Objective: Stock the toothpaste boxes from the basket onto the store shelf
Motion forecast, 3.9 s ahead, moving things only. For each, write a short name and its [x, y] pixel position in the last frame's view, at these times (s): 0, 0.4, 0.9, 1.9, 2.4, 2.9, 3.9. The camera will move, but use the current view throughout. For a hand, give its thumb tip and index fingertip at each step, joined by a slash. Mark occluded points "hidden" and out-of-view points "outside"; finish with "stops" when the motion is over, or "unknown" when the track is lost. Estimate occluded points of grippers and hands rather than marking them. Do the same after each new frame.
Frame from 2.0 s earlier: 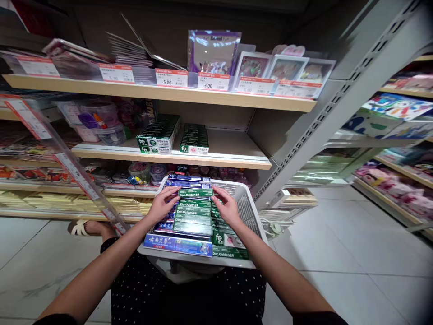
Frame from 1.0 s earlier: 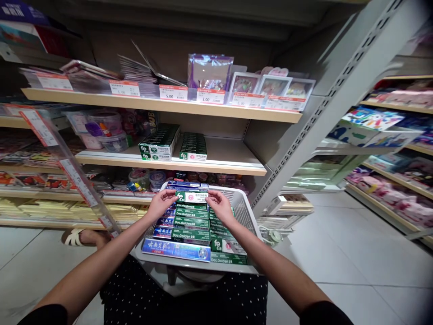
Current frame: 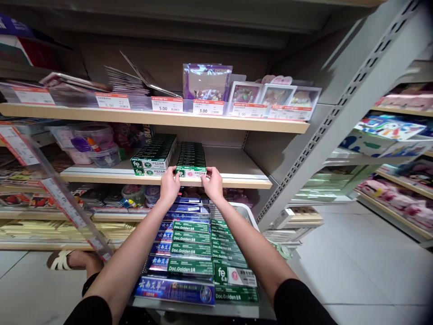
left hand: [179, 172]/[178, 167] [179, 172]/[178, 166] [177, 183]/[178, 169] [174, 230]/[175, 224] [174, 229]/[176, 220] [175, 229]/[173, 225] [175, 223]/[172, 219]
right hand: [202, 175]/[204, 168] [203, 173]/[204, 167] [206, 180]/[209, 170] [209, 230]/[207, 226] [207, 230]/[204, 222] [207, 227]/[207, 223] [203, 227]/[207, 222]

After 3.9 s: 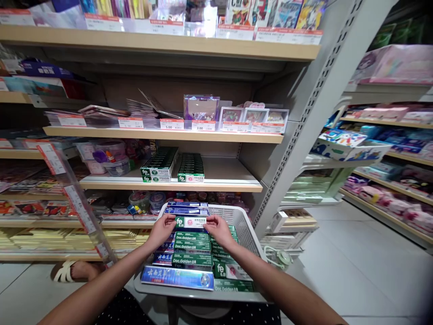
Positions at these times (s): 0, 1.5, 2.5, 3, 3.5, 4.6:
green and white toothpaste box: [191, 222] [191, 178] stops
left hand: [179, 221]/[176, 219] [181, 178]/[180, 175] [180, 181]/[178, 171] [174, 213]/[178, 209] [177, 233]/[183, 231] [179, 229]/[176, 228]
right hand: [203, 224]/[207, 221] [201, 179]/[205, 179] [201, 179]/[205, 178] [206, 213]/[205, 209] [208, 234]/[205, 230] [205, 230]/[207, 226]

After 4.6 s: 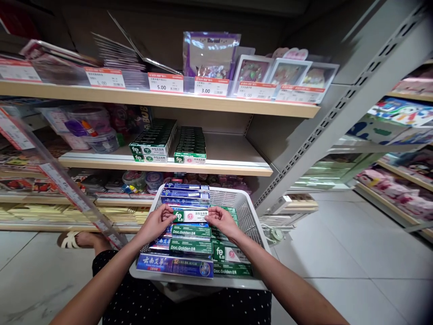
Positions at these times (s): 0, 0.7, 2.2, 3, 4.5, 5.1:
green and white toothpaste box: [190, 216] [192, 157] [195, 146] [191, 147] stops
green and white toothpaste box: [191, 232] [191, 232] [191, 232] [191, 231] [191, 215] [195, 169]
left hand: [176, 216]/[173, 213] [178, 156]/[176, 150] [181, 148]/[178, 138] [186, 225]/[192, 220] [178, 214]/[173, 212] [180, 168]/[178, 161]
right hand: [205, 217]/[208, 211] [205, 157]/[209, 151] [204, 149]/[206, 143] [203, 228]/[196, 219] [205, 214]/[209, 211] [207, 172]/[214, 168]

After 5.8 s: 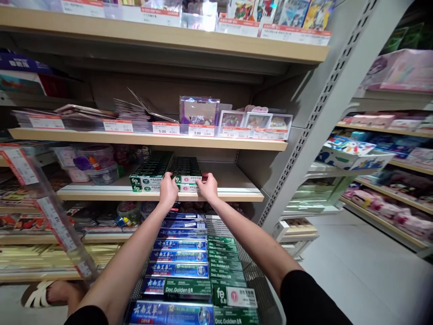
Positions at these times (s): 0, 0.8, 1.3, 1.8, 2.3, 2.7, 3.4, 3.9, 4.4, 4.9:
green and white toothpaste box: [187, 288] [187, 288] [187, 288] [187, 286] [187, 269] [187, 259] [187, 253] [187, 255] [186, 254] [182, 253]
left hand: [173, 179]/[173, 174] [178, 178]/[175, 169] [174, 200]/[179, 191] [173, 293]/[186, 280] [174, 274]/[178, 260] [173, 262]/[173, 249] [173, 256]/[169, 249] [171, 254]/[168, 250] [172, 255]/[168, 249] [168, 257]/[163, 252]
right hand: [197, 179]/[201, 176] [198, 178]/[203, 172] [203, 206]/[204, 198] [201, 296]/[189, 279] [201, 274]/[198, 259] [204, 257]/[204, 250] [204, 254]/[205, 245] [202, 252]/[204, 243] [201, 254]/[204, 243] [198, 251]/[200, 240]

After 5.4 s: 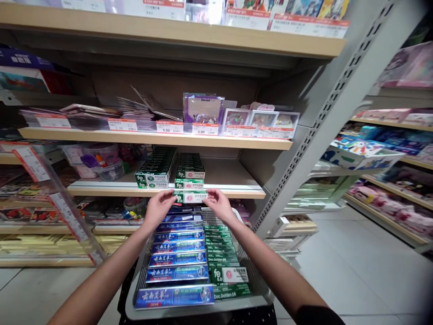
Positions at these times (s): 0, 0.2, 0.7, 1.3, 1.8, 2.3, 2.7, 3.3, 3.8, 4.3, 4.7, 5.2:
green and white toothpaste box: [190, 197] [191, 181] [191, 178] [190, 178] [190, 178] [190, 178] [190, 178] hidden hidden hidden hidden hidden
green and white toothpaste box: [229, 275] [229, 275] [229, 275] [229, 275] [229, 275] [232, 285] [221, 252] [192, 182] [189, 179] stops
left hand: [177, 197]/[175, 191] [179, 180]/[177, 174] [179, 176]/[179, 169] [171, 226]/[175, 217] [175, 235]/[181, 225] [178, 236]/[184, 227] [189, 242]/[192, 233] [180, 183]/[179, 175] [178, 178]/[177, 171] [179, 175]/[179, 169] [187, 193]/[184, 177] [224, 286]/[228, 280]
right hand: [203, 200]/[207, 194] [201, 181]/[205, 178] [200, 177]/[204, 173] [218, 223]/[217, 223] [218, 249]/[217, 245] [242, 293]/[233, 280] [230, 254]/[225, 245] [202, 183]/[208, 176] [199, 179]/[204, 174] [200, 178]/[203, 172] [216, 189]/[217, 187] [238, 293]/[234, 278]

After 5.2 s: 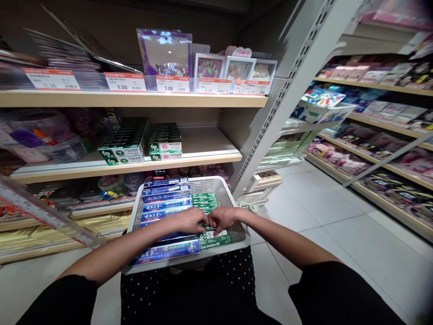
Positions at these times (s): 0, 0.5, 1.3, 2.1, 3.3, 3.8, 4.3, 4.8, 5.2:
green and white toothpaste box: [216, 242] [213, 241] [191, 176] [166, 151] [167, 146] stops
green and white toothpaste box: [214, 234] [214, 234] [214, 234] [214, 234] [214, 234] [214, 234] [210, 237] [213, 239] [210, 196]
left hand: [207, 234]/[210, 229] [204, 251]/[204, 241] [180, 173]/[174, 168] [153, 149]/[150, 145] [167, 154]/[165, 140] [209, 229]/[211, 228] [202, 244]/[205, 238] [203, 246]/[206, 242] [212, 202]/[209, 207]
right hand: [219, 236]/[216, 227] [225, 244]/[220, 238] [200, 178]/[202, 170] [178, 147]/[182, 143] [190, 151]/[191, 146] [219, 236]/[219, 234] [223, 241]/[225, 241] [227, 242]/[221, 237] [230, 201]/[225, 199]

